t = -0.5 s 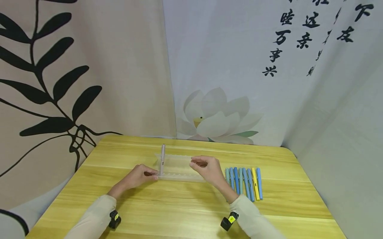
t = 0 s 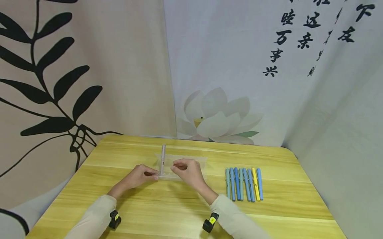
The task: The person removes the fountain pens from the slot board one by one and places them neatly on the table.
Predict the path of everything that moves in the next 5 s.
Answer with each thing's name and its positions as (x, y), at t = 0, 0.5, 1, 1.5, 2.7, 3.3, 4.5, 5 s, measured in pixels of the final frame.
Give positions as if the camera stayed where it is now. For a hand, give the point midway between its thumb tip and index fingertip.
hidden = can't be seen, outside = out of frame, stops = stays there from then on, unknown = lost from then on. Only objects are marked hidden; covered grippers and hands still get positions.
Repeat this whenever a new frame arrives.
pale lilac fountain pen: (163, 160) (163, 160) (163, 160) (163, 160) (171, 156) (182, 156) (222, 158) (241, 160)
right hand: (168, 165) (163, 164) (160, 164) (159, 164) (166, 159) (177, 159) (217, 161) (235, 163)

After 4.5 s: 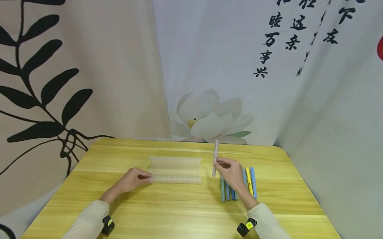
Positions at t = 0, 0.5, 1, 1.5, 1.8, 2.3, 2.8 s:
pale lilac fountain pen: (215, 158) (234, 160) (249, 165) (261, 172) (262, 177) (262, 181) hidden
right hand: (211, 161) (229, 163) (245, 168) (256, 174) (258, 180) (258, 184) unknown

